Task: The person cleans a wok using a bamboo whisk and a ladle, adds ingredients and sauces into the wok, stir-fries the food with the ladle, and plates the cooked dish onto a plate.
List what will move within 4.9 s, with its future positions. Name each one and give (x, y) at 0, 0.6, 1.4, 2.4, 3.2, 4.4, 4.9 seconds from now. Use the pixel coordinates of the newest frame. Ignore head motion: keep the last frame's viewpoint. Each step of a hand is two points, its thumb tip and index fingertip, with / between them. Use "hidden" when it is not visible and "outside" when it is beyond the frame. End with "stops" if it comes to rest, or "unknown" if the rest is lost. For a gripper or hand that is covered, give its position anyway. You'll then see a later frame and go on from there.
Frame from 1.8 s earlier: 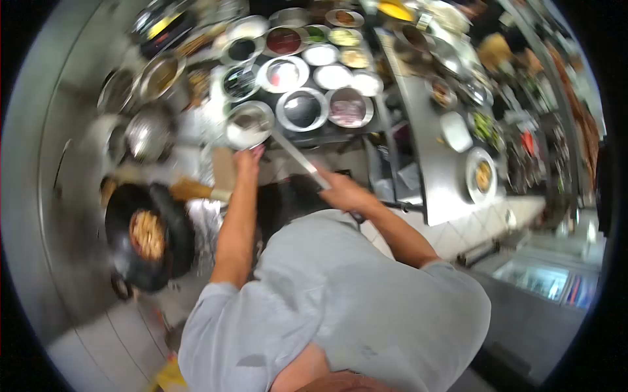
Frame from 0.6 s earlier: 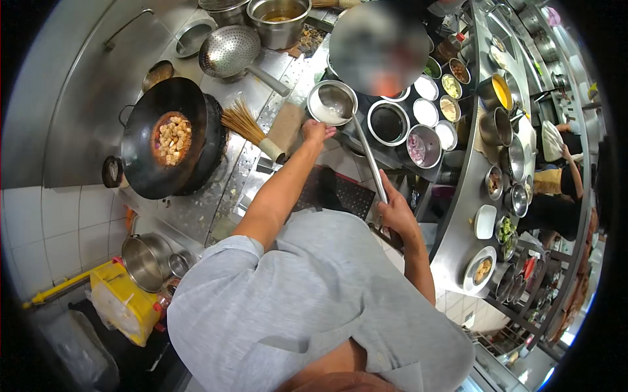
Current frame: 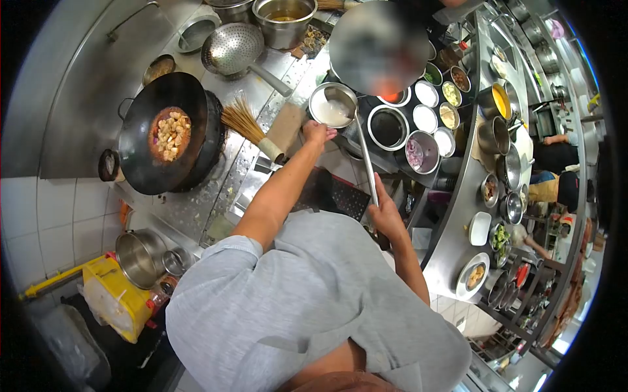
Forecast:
long-handled steel ladle: (362, 143) (366, 144) (365, 146) (372, 147) (369, 145) (176, 115) (188, 125)
green cloth: (218, 229) (218, 229) (218, 229) (218, 229) (218, 229) (193, 229) (201, 160)
left hand: (326, 126)/(323, 124) (325, 127)/(322, 124) (324, 127)/(323, 124) (325, 126)/(323, 125) (324, 127)/(323, 125) (192, 227)/(193, 219) (197, 151)/(198, 153)
right hand: (379, 206)/(384, 171) (379, 209)/(381, 173) (374, 209)/(378, 175) (379, 207)/(384, 171) (383, 199)/(384, 172) (213, 126)/(193, 109) (252, 129)/(225, 117)

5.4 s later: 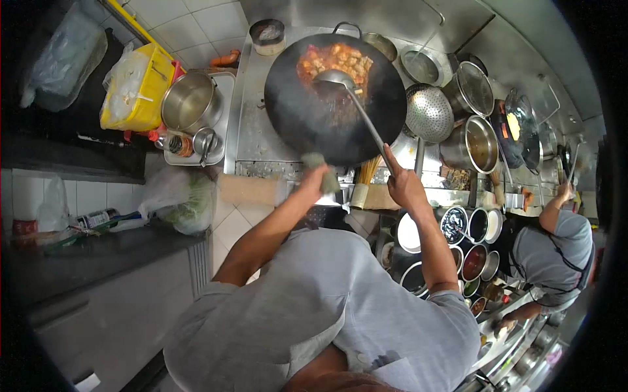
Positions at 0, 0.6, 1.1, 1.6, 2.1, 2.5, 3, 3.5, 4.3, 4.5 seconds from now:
long-handled steel ladle: (367, 121) (364, 114) (374, 100) (367, 98) (358, 127) (353, 119) (361, 129) (364, 138) (373, 113) (374, 103)
black wok: (335, 99) (336, 92) (332, 83) (331, 83) (332, 84) (332, 84) (333, 93) (332, 97) (332, 84) (332, 84)
green cloth: (322, 171) (323, 165) (317, 140) (318, 140) (319, 140) (318, 141) (318, 156) (318, 153) (319, 141) (319, 141)
left hand: (326, 167)/(327, 165) (327, 157)/(329, 157) (320, 133)/(321, 135) (323, 132)/(324, 133) (323, 131)/(322, 134) (323, 131)/(321, 133) (321, 147)/(323, 149) (322, 139)/(323, 143) (325, 132)/(320, 137) (325, 133)/(317, 139)
right hand: (394, 180)/(390, 145) (398, 179)/(390, 143) (381, 155)/(389, 129) (371, 138)/(376, 115) (376, 175)/(374, 148) (361, 158)/(362, 134) (393, 189)/(386, 155) (404, 198)/(396, 163) (377, 160)/(382, 143) (374, 147)/(380, 126)

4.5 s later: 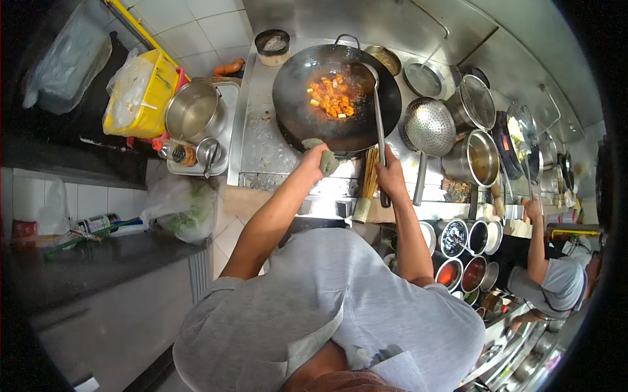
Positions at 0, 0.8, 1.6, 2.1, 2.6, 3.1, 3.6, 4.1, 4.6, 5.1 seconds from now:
long-handled steel ladle: (379, 120) (367, 145) (375, 132) (380, 126) (369, 151) (369, 154) (381, 140) (372, 127) (356, 132) (375, 134)
black wok: (337, 98) (339, 107) (336, 122) (336, 99) (335, 112) (338, 115) (341, 110) (338, 100) (338, 100) (336, 123)
green cloth: (324, 157) (325, 169) (323, 200) (321, 157) (324, 166) (319, 172) (321, 171) (322, 157) (321, 156) (325, 203)
left hand: (329, 148)/(322, 154) (326, 161)/(328, 161) (328, 188)/(328, 185) (329, 150)/(325, 152) (326, 155)/(325, 158) (322, 160)/(323, 163) (323, 163)/(324, 165) (330, 149)/(330, 151) (325, 147)/(323, 149) (333, 195)/(335, 194)
right hand: (378, 164)/(384, 142) (398, 205)/(397, 174) (404, 199)/(402, 165) (384, 171)/(391, 147) (406, 206)/(400, 175) (408, 216)/(404, 183) (404, 206)/(407, 174) (376, 172)/(382, 153) (394, 184)/(384, 155) (402, 197)/(400, 164)

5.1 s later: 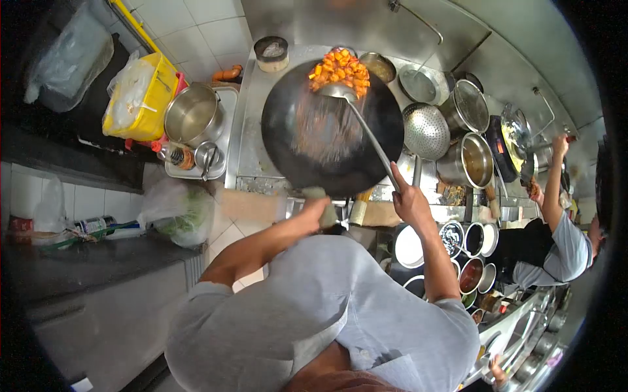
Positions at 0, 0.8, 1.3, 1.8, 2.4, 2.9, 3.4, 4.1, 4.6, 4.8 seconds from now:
long-handled steel ladle: (370, 135) (366, 147) (378, 136) (430, 113) (354, 159) (391, 318) outside outside outside outside
black wok: (333, 127) (336, 123) (332, 129) (335, 116) (334, 137) (416, 245) (428, 323) (422, 338) (429, 338) (431, 336)
green cloth: (322, 206) (315, 184) (315, 204) (303, 173) (295, 196) (321, 259) (358, 268) (354, 290) (367, 293) (370, 292)
left hand: (329, 197)/(331, 197) (318, 177)/(319, 179) (320, 188)/(322, 185) (309, 162)/(308, 164) (301, 188)/(299, 190) (331, 259)/(332, 260) (363, 277)/(362, 277) (363, 299)/(362, 298) (373, 299)/(372, 300) (378, 298)/(375, 298)
right hand: (398, 196)/(395, 164) (403, 209)/(399, 174) (405, 200)/(402, 170) (421, 171)/(437, 141) (373, 191)/(366, 178) (362, 350)/(376, 326) outside outside outside outside

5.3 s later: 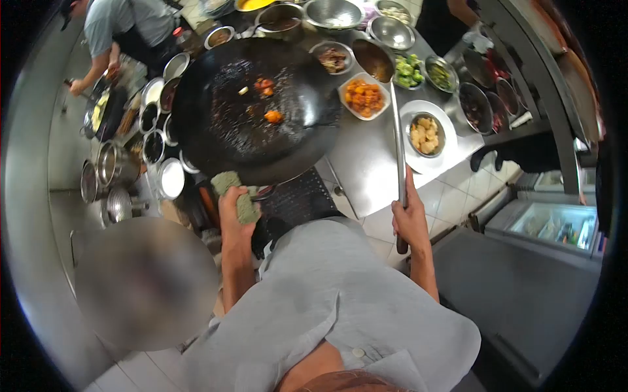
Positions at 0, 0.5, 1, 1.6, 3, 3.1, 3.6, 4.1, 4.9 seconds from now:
long-handled steel ladle: (397, 127) (323, 157) (335, 126) (300, 151) (403, 134) (405, 129) (262, 91) (195, 98) (189, 96)
black wok: (255, 112) (276, 98) (276, 103) (275, 104) (260, 104) (259, 106) (195, 171) (144, 267) (146, 284)
green cloth: (237, 197) (253, 183) (261, 191) (256, 187) (241, 185) (238, 186) (188, 266) (163, 301) (164, 291)
left hand: (241, 188)/(242, 188) (256, 172)/(258, 168) (268, 184)/(261, 177) (260, 177)/(261, 175) (240, 173)/(243, 175) (238, 176)/(241, 177) (186, 258)/(191, 253) (153, 296)/(156, 294) (155, 293)/(158, 283)
right hand: (396, 205)/(410, 168) (364, 220)/(349, 188) (340, 190)/(348, 152) (355, 211)/(334, 181) (397, 201)/(402, 174) (400, 200)/(401, 175) (283, 159)/(273, 136) (192, 117)/(191, 113) (185, 100)/(185, 101)

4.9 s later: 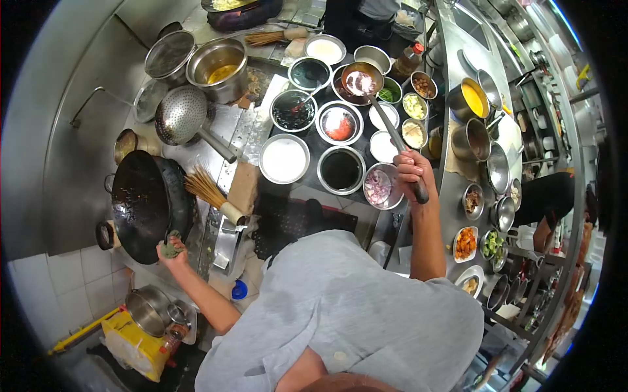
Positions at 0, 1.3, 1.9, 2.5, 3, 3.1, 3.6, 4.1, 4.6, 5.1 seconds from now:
long-handled steel ladle: (389, 125) (163, 202) (246, 226) stops
black wok: (142, 207) (169, 206) stops
green cloth: (171, 247) (206, 274) hidden hidden hidden hidden hidden hidden hidden hidden
small steel bowl of pale food pieces: (470, 286) hidden (496, 276) (493, 260) (436, 194) (430, 182) (440, 148) (452, 133) (451, 141) (434, 159)
left hand: (158, 241)/(169, 234) (200, 265)/(196, 267) (290, 255)/(277, 260) (459, 247)/(458, 245) (421, 198)/(418, 202) (418, 187)/(416, 191) (432, 149)/(430, 152) (438, 134)/(437, 135) (431, 146)/(428, 148) (414, 163)/(411, 167)
right hand: (407, 151)/(410, 155) (196, 220)/(174, 207) (476, 273)/(476, 274) (481, 269)/(482, 269) (453, 169)/(452, 165) (452, 140)/(452, 135) (442, 126)/(440, 123) (444, 108)/(445, 107) (437, 105)/(436, 104) (452, 108)/(451, 106)

